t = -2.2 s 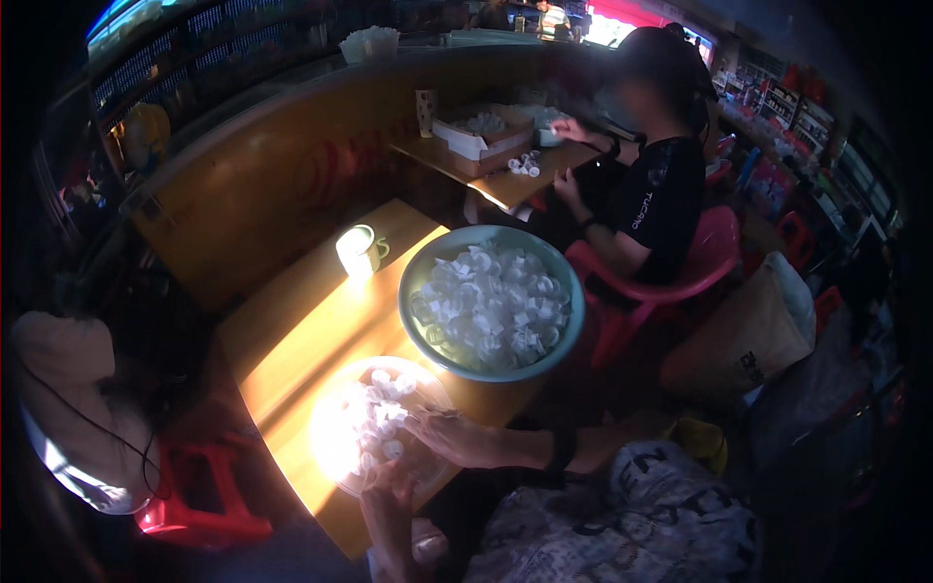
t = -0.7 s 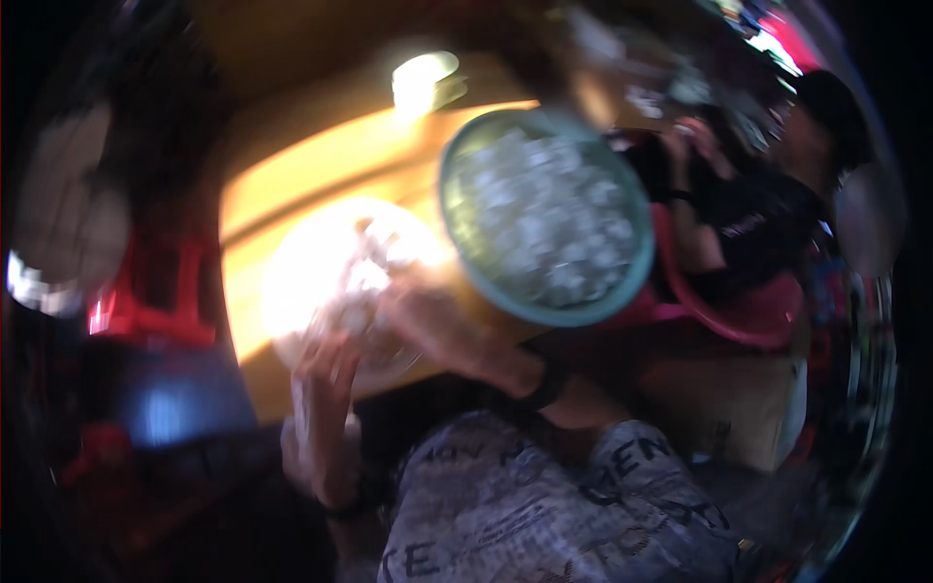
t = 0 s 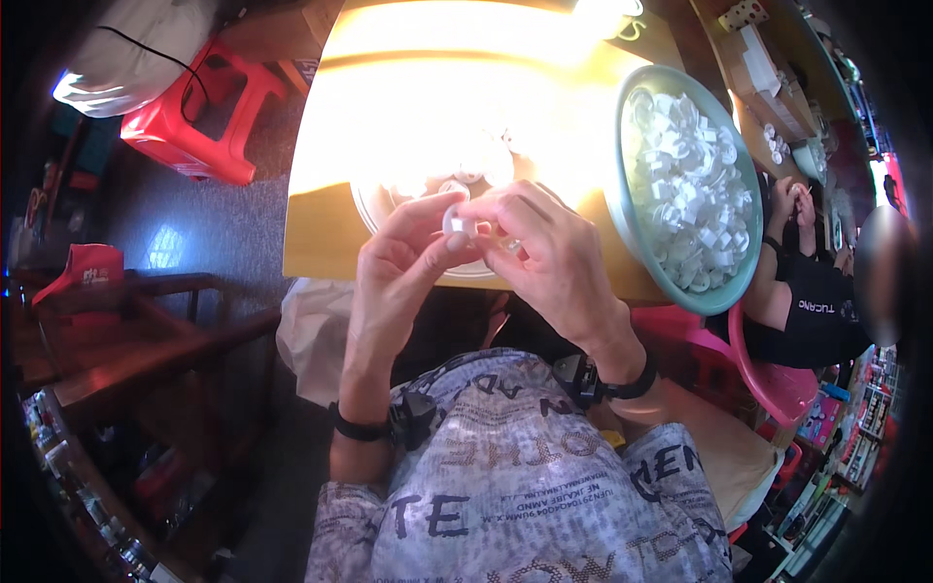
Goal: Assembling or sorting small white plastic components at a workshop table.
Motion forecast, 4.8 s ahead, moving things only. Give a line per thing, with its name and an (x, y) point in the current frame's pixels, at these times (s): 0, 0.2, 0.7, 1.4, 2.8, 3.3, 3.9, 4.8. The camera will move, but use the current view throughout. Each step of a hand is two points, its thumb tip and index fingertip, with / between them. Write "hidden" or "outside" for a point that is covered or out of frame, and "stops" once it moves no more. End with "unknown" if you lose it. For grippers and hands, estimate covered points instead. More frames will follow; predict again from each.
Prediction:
small round white plastic part: (459, 227) (423, 227) (410, 233) (445, 233) (444, 202) (443, 205) (445, 211) (455, 217)
left hand: (465, 238)/(457, 194) (430, 235)/(422, 205) (411, 251)/(404, 203) (457, 244)/(450, 214) (446, 223)/(431, 175) (452, 225)/(438, 179) (454, 234)/(438, 188) (452, 241)/(443, 194)
right hand: (479, 236)/(476, 213) (508, 232)/(497, 202) (472, 206)/(468, 196) (497, 226)/(495, 214) (473, 223)/(479, 211) (474, 221)/(482, 215) (476, 221)/(484, 216) (480, 220)/(481, 208)

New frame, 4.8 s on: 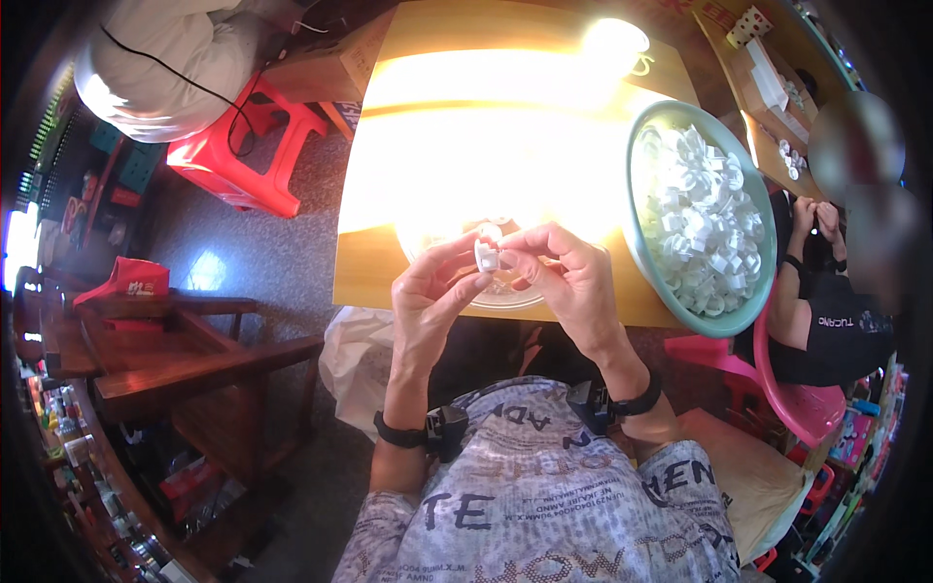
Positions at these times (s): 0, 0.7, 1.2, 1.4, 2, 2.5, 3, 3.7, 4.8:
small round white plastic part: (487, 257) (616, 223) hidden hidden hidden hidden hidden hidden hidden
left hand: (485, 278)/(477, 235) (614, 248)/(611, 202) (733, 224)/(745, 190) (655, 218)/(667, 178) (458, 255)/(456, 252) (478, 261)/(476, 253) (491, 261)/(493, 260) (487, 243)/(476, 238) (481, 257)/(468, 220)
right hand: (509, 259)/(510, 248) (628, 294)/(665, 266) (674, 328)/(682, 310) (663, 310)/(667, 293) (512, 269)/(520, 261) (525, 258)/(528, 254) (510, 272)/(509, 264) (544, 256)/(545, 252) (507, 254)/(509, 248)

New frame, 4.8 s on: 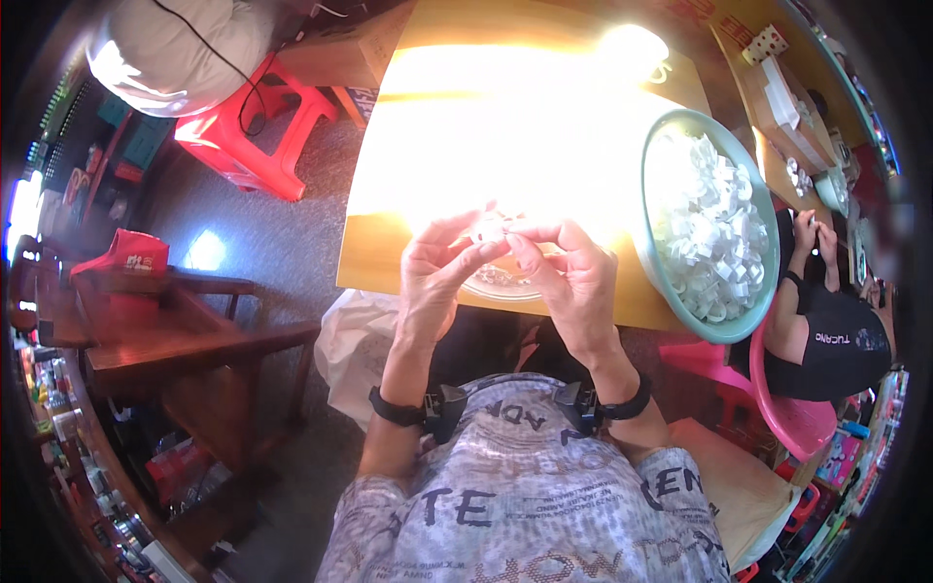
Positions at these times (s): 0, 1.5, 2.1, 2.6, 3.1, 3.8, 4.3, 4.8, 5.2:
small round white plastic part: (490, 230) (495, 237) (497, 241) (496, 241) (497, 245) (498, 247) (578, 213) hidden hidden
left hand: (490, 245)/(479, 208) (493, 255)/(485, 210) (494, 255)/(490, 213) (493, 256)/(491, 213) (495, 261)/(491, 217) (507, 269)/(498, 221) (590, 230)/(584, 196) (746, 234)/(751, 207) (563, 191)/(559, 158)
right hand: (517, 242)/(520, 237) (522, 246)/(527, 241) (522, 253)/(531, 246) (520, 254)/(531, 250) (524, 251)/(536, 246) (522, 251)/(528, 244) (602, 270)/(609, 251) (633, 310)/(629, 297) (608, 290)/(609, 278)

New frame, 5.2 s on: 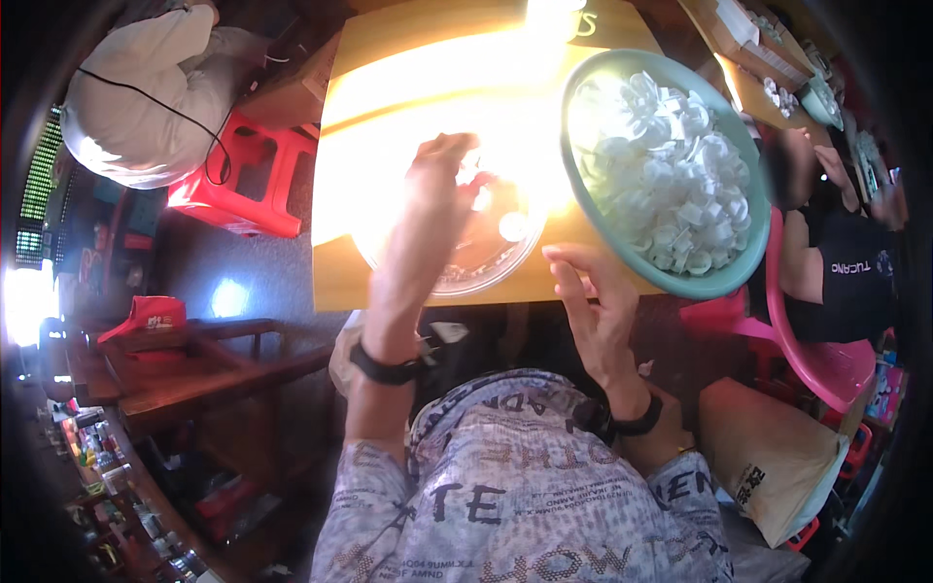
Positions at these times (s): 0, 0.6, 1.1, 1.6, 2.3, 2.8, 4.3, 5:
small round white plastic part: hidden hidden hidden (403, 222) (437, 227) (446, 238) (429, 232) (428, 238)
left hand: (492, 174)/(480, 143) (402, 230)/(399, 216) (386, 230)/(388, 238) (383, 232)/(388, 232) (423, 238)/(422, 213) (430, 244)/(443, 222) (431, 250)/(427, 212) (435, 258)/(422, 221)
right hand: (560, 265)/(559, 252) (469, 243)/(468, 237) (473, 247)/(472, 242) (477, 227)/(470, 219) (455, 212)/(455, 209) (461, 225)/(457, 218) (449, 242)/(452, 231) (451, 243)/(453, 234)

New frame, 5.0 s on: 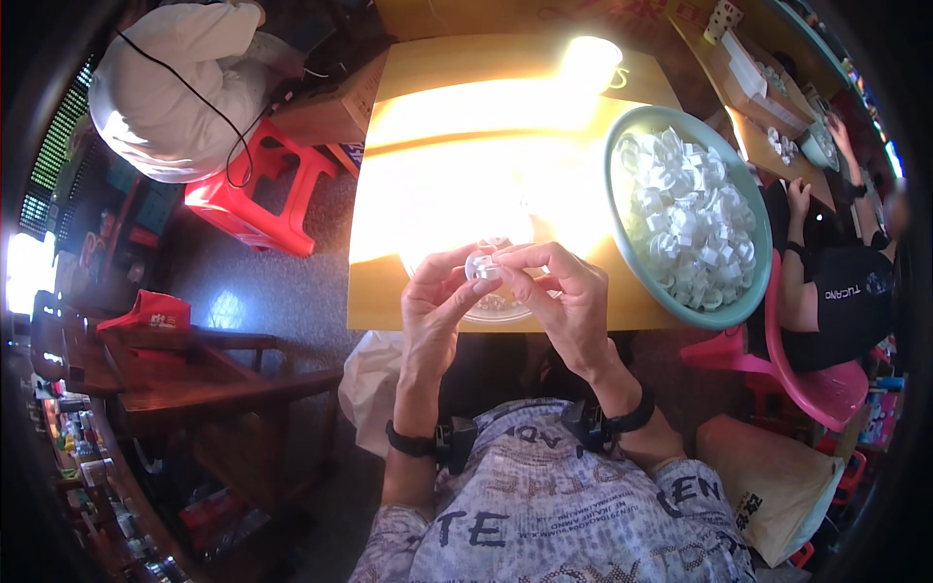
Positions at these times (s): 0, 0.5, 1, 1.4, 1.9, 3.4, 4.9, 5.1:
small round white plastic part: (483, 267) (487, 270) (487, 268) (505, 257) (669, 157) hidden hidden hidden
left hand: (485, 286)/(474, 251) (494, 289)/(479, 261) (493, 286)/(480, 262) (508, 274)/(497, 246) (671, 170)/(666, 140) (476, 245)/(460, 259) (483, 269)/(483, 249) (483, 272)/(480, 243)
right hand: (509, 272)/(510, 264) (511, 274)/(514, 265) (512, 269)/(509, 266) (526, 264)/(520, 246) (578, 307)/(574, 302) (504, 260)/(499, 248) (506, 249)/(505, 244) (505, 246)/(506, 240)

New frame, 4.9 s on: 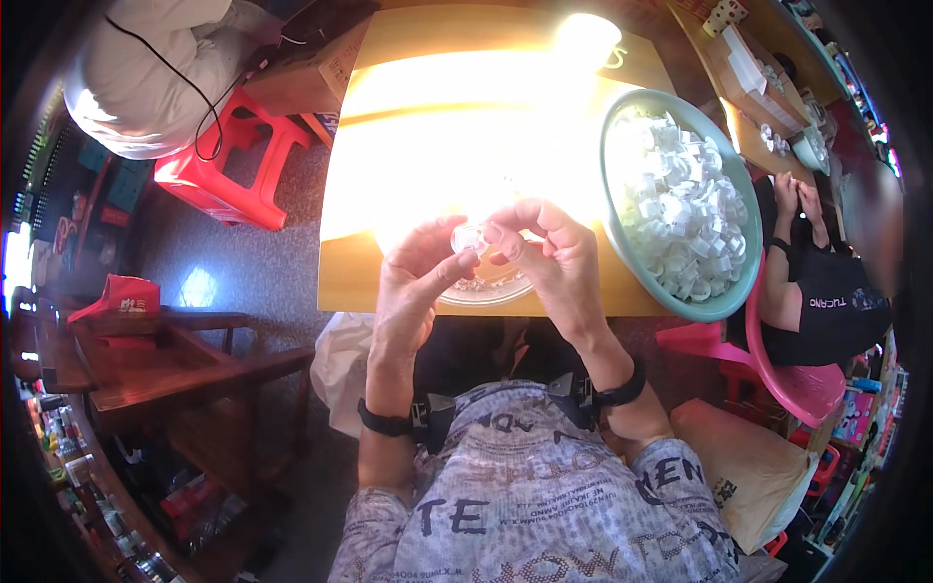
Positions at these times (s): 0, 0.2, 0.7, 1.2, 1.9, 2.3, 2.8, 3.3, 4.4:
small round white plastic part: (468, 240) (470, 233) (466, 219) (456, 210) (456, 205) (458, 206) (462, 249) (485, 290) hidden
left hand: (467, 249)/(466, 227) (466, 251)/(464, 220) (446, 227)/(450, 209) (450, 223)/(451, 209) (447, 216)/(455, 210) (447, 222)/(450, 215) (462, 262)/(455, 226) (484, 310)/(478, 266) (459, 267)/(461, 238)
right hand: (493, 228)/(491, 223) (492, 225)/(493, 219) (489, 217)/(496, 213) (478, 210)/(480, 205) (476, 204)/(480, 195) (474, 212)/(480, 202) (490, 252)/(492, 244) (506, 298)/(505, 290) (758, 232)/(760, 223)

